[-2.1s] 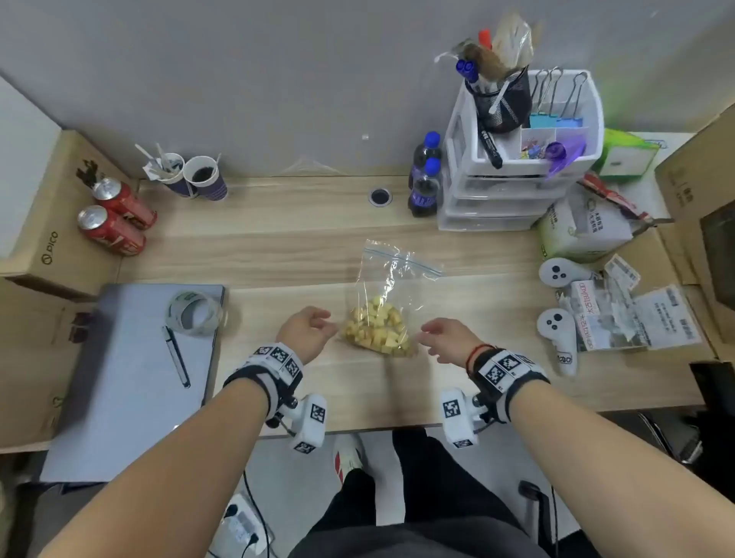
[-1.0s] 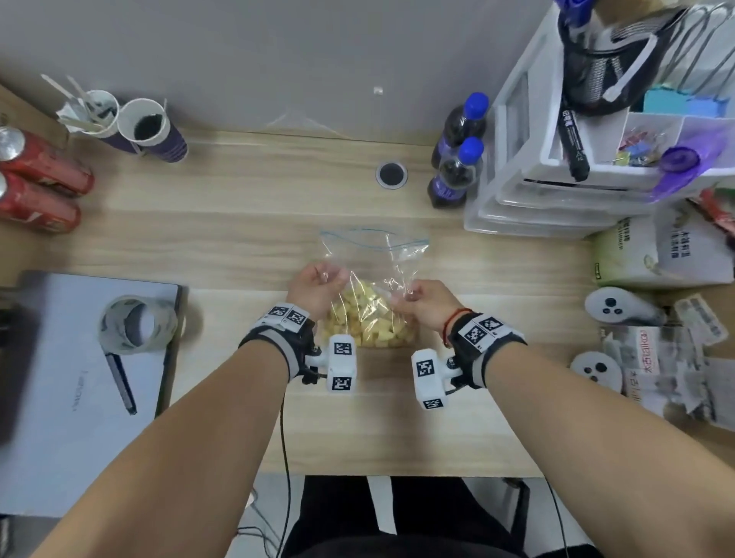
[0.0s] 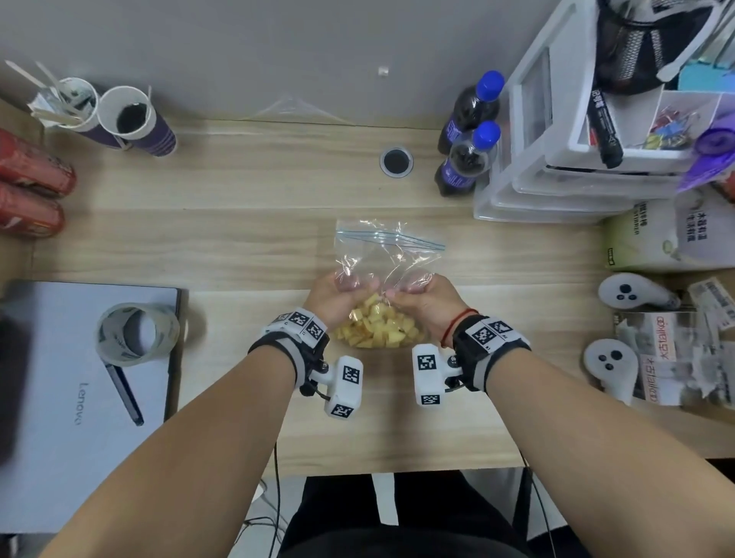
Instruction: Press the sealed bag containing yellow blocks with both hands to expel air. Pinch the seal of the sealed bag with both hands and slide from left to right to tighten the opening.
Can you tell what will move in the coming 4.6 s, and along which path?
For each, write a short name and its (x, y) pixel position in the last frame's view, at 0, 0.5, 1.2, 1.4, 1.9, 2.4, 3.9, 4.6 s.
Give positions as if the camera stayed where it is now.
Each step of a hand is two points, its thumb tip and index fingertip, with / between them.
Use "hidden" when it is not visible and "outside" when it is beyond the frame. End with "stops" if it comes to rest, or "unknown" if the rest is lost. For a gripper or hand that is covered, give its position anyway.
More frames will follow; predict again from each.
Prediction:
clear zip bag of yellow blocks: (381, 288) (377, 294) (382, 289) (384, 285) (378, 276) (377, 273) (380, 294) (382, 281)
left hand: (381, 286)/(365, 281) (366, 278)/(346, 264) (358, 284)/(346, 252) (376, 293)/(370, 255) (363, 277)/(365, 249) (381, 299)/(380, 271) (362, 291)/(361, 287) (359, 286)/(395, 255)
right hand: (384, 297)/(386, 293) (396, 293)/(410, 289) (393, 291)/(390, 254) (397, 283)/(396, 244) (392, 277)/(396, 244) (393, 273)/(398, 238) (399, 298)/(395, 301) (403, 257)/(401, 251)

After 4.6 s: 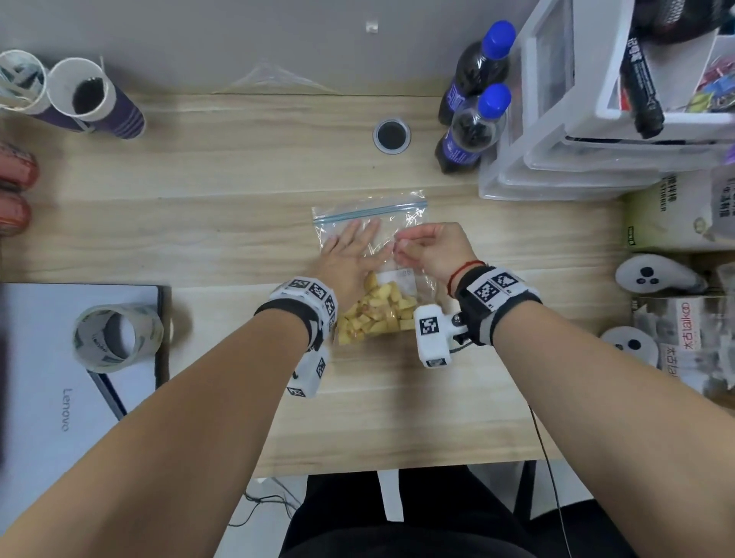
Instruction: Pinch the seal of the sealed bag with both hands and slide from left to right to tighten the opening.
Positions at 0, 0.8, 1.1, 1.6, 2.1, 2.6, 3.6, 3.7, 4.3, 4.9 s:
clear zip bag of yellow blocks: (379, 270) (383, 264) (385, 260) (382, 259) (374, 270) (364, 274) (355, 275) (355, 274) (355, 272) (360, 271)
left hand: (355, 277)/(392, 241) (386, 271)/(391, 228) (419, 275)/(395, 228) (414, 278)/(397, 217) (393, 292)/(391, 231) (346, 275)/(279, 213) (329, 274)/(337, 263) (334, 271)/(332, 252) (322, 224)/(310, 235) (318, 224)/(311, 228)
right hand: (401, 243)/(399, 238) (406, 286)/(437, 238) (408, 278)/(438, 248) (411, 222)/(441, 213) (385, 274)/(411, 271) (387, 277)/(403, 280) (358, 233)/(356, 222) (358, 225)/(359, 212) (360, 231)/(364, 213) (358, 245)/(353, 237)

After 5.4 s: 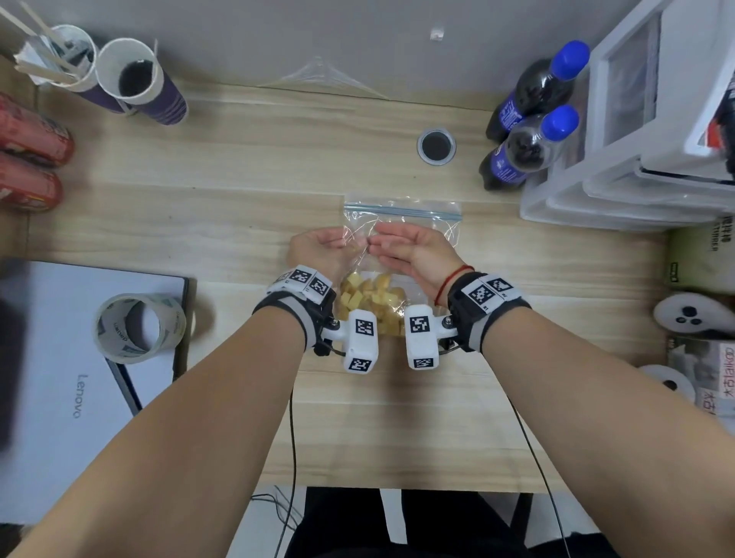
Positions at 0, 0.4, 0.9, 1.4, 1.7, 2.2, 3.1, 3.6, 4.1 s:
left hand: (374, 235)/(354, 236) (361, 214)/(352, 217) (353, 212)/(350, 213) (355, 212)/(351, 214) (352, 207)/(352, 211) stops
right hand: (384, 247)/(377, 232) (382, 256)/(377, 237) (366, 198)/(370, 190) (358, 200)/(360, 198) (358, 202)/(364, 203) (378, 207)/(385, 209) (457, 219)/(459, 218) (445, 222)/(451, 224) (441, 215)/(444, 217)

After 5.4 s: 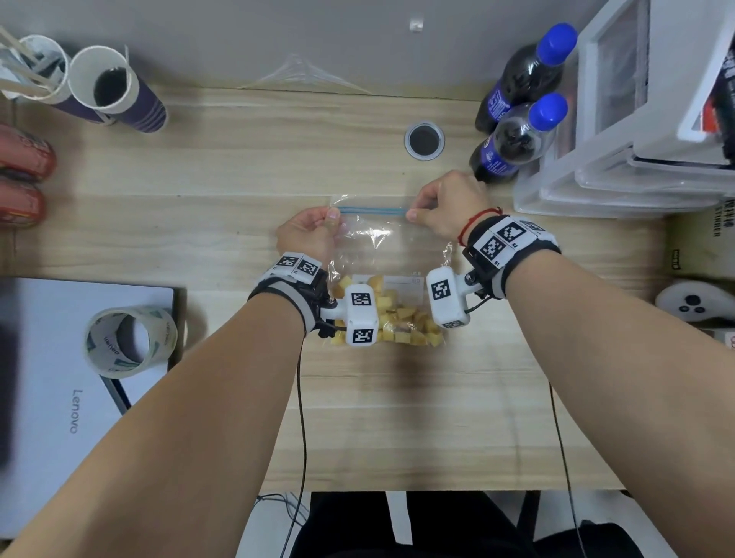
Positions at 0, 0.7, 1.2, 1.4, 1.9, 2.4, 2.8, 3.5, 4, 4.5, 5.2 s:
left hand: (338, 211)/(337, 214) (339, 213)/(338, 215) (383, 202)/(362, 172) (399, 204)/(391, 209) (397, 198)/(391, 201) (389, 200)/(386, 202) (379, 200)/(378, 201) (362, 203)/(359, 205) (356, 210)/(353, 214) (344, 212)/(341, 217) (356, 210)/(358, 223)
right hand: (407, 210)/(413, 212) (394, 206)/(400, 208) (399, 204)/(406, 205) (398, 202)/(406, 204) (404, 205)/(408, 204) (402, 208)/(407, 207) (405, 209)/(408, 211) (410, 219)/(416, 220) (408, 220)/(413, 219) (405, 221)/(411, 221) (383, 224)/(395, 210)

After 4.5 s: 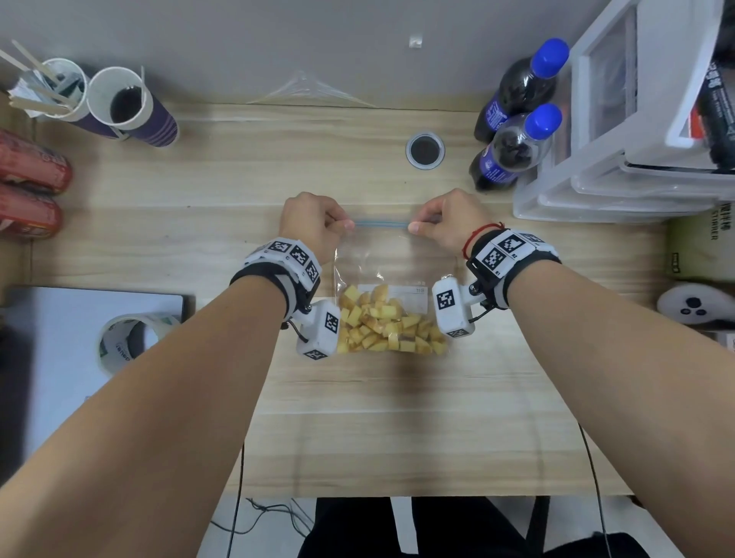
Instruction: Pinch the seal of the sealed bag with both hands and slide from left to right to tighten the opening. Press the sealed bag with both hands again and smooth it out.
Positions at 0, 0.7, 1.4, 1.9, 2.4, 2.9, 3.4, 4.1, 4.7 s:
clear zip bag of yellow blocks: (390, 283) (389, 281) (391, 215) (389, 266) (389, 252) (385, 261) (389, 246) (389, 256) (384, 251)
left hand: (348, 220)/(345, 224) (360, 218)/(362, 231) (331, 173)/(353, 195) (342, 246)/(352, 270) (343, 233)/(334, 243) (341, 245)/(338, 238) (374, 260)/(359, 254) (365, 261)/(341, 258) (381, 250)/(381, 214)
right hand: (407, 228)/(414, 228) (386, 231)/(397, 218) (444, 183)/(441, 193) (428, 247)/(432, 257) (432, 225)/(450, 206) (415, 273)/(409, 239) (413, 230)/(422, 241) (424, 248)/(446, 275) (390, 245)/(394, 214)

